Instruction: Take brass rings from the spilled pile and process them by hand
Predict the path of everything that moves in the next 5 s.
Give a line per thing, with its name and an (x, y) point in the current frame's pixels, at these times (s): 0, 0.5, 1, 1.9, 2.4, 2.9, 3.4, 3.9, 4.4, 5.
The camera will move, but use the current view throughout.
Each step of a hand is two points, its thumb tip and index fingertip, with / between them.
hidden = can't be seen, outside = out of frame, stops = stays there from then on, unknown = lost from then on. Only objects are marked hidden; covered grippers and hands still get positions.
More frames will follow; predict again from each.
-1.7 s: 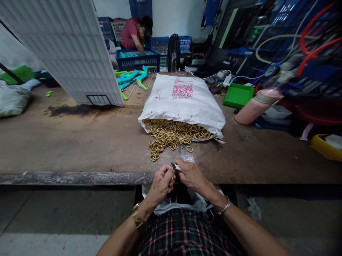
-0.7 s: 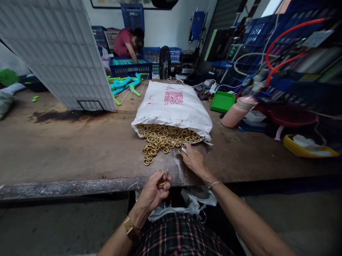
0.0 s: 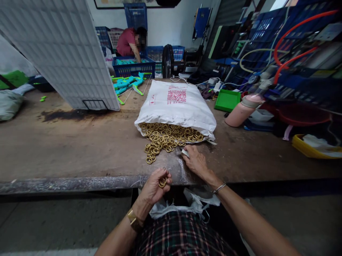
small knife with white handle: (185, 152) (178, 160) (175, 164) (170, 171) (170, 169) (170, 147) (179, 156) (177, 165) (176, 160) (173, 160)
brass ring: (181, 154) (171, 170) (167, 171) (164, 170) (163, 169) hidden hidden hidden hidden hidden
left hand: (167, 169)/(166, 173) (170, 172)/(173, 167) (169, 171)/(170, 175) (168, 169)/(166, 172) (168, 170)/(166, 176) (166, 172)/(167, 178) (161, 166)/(160, 171) (170, 165)/(168, 167) (168, 164)/(166, 168) (167, 165)/(167, 170)
right hand: (184, 154)/(184, 151) (171, 166)/(172, 167) (168, 166)/(171, 174) (173, 175)/(169, 174) (175, 169)/(172, 167) (170, 148)/(171, 147) (174, 157)/(175, 158) (171, 165)/(171, 168) (168, 161)/(171, 170) (166, 163)/(168, 167)

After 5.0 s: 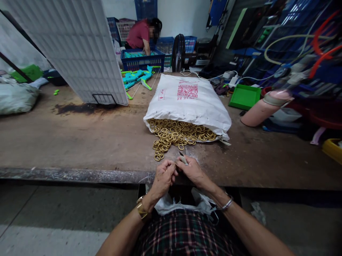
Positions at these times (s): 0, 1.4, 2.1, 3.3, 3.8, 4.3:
small knife with white handle: (183, 159) (178, 167) (186, 164) (182, 159) (192, 168) (195, 169)
brass ring: (176, 164) (175, 166) (175, 166) (174, 164) (183, 171) (189, 170)
left hand: (177, 164)/(176, 168) (174, 163)/(173, 170) (175, 165)/(176, 173) (176, 170)/(171, 166) unknown
right hand: (176, 162)/(178, 166) (182, 171)/(177, 169) (181, 164)/(180, 169) (176, 164)/(177, 170) (182, 173)/(186, 178) (190, 172)/(191, 176)

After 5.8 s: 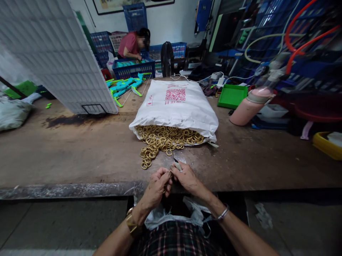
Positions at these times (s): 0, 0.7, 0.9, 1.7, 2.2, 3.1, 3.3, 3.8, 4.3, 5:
small knife with white handle: (177, 165) (178, 167) (175, 172) (172, 173) (172, 172) (176, 151) (171, 152) (172, 151) (174, 158) (171, 163)
handful of brass rings: (166, 186) (163, 185) (163, 186) hidden hidden (151, 188) (150, 188) (149, 189) hidden hidden
brass ring: (169, 152) (169, 152) (169, 152) (169, 152) (169, 152) (169, 152) (168, 155) (167, 160) (166, 166) (164, 173)
left hand: (171, 171)/(171, 177) (168, 169)/(167, 175) (167, 168)/(167, 174) (168, 168)/(168, 177) (168, 171)/(167, 177) (154, 174)/(154, 177) (153, 174)/(156, 173) (153, 174)/(152, 176) (160, 170)/(162, 163) (162, 172)/(165, 175)
right hand: (171, 167)/(174, 173) (172, 168)/(173, 174) (174, 174)/(171, 176) (177, 175)/(172, 173) (176, 174)/(172, 171) (175, 152)/(176, 152) (170, 153)/(172, 151) (172, 152)/(172, 151) (166, 164)/(169, 165) unknown

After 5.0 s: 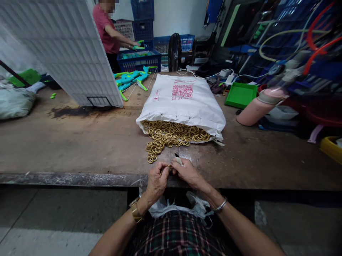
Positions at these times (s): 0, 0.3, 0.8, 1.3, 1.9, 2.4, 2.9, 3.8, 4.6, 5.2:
small knife with white handle: (177, 158) (176, 160) (174, 169) (176, 154) (178, 146) (182, 164) (178, 163) (173, 168) (173, 168) (174, 146)
handful of brass rings: hidden hidden hidden (167, 187) (156, 182) hidden hidden hidden hidden (158, 183)
brass ring: hidden hidden hidden hidden hidden (172, 164) (169, 167) (168, 167) (167, 169) (163, 170)
left hand: (169, 167)/(171, 170) (170, 165)/(170, 172) (169, 166)/(169, 171) (171, 171)/(171, 178) (160, 167)/(161, 171) (170, 163)/(171, 165) (171, 167)/(170, 171) (166, 165)/(166, 172) (167, 166)/(166, 173) (162, 165)/(164, 171)

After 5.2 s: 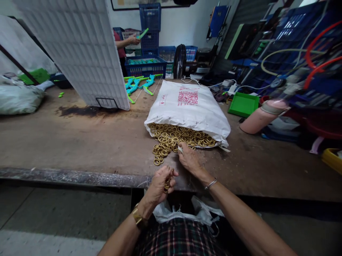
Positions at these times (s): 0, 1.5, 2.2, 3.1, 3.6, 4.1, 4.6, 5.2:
small knife with white handle: (180, 149) (186, 161) (181, 170) (178, 169) (181, 155) (174, 154) stops
handful of brass rings: (167, 184) hidden (174, 178) (178, 192) (181, 201) hidden hidden hidden
left hand: (171, 167)/(172, 173) (179, 167)/(178, 172) (177, 165)/(176, 171) (176, 167)/(175, 172) (185, 199)/(182, 206) (175, 193)/(174, 194) (178, 198)/(175, 203) (153, 163)/(150, 156)
right hand: (181, 150)/(178, 148) (179, 162)/(180, 171) (182, 172)/(179, 174) (183, 173)/(177, 171) (183, 157)/(181, 156) (178, 155)/(176, 152) (178, 157)/(176, 151) (180, 159)/(177, 156)

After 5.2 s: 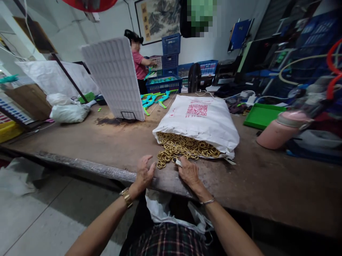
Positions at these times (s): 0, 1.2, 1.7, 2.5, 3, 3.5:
small knife with white handle: (178, 162) (193, 168) (192, 170) (193, 167) stops
pile of brass rings: (180, 148) (186, 152) (185, 153) (184, 154) (185, 154) hidden
left hand: (155, 164)/(153, 158) (172, 138)/(174, 139) unknown
right hand: (182, 165)/(180, 163) (193, 167)/(191, 162) (195, 173)/(190, 165) (194, 168)/(190, 164) stops

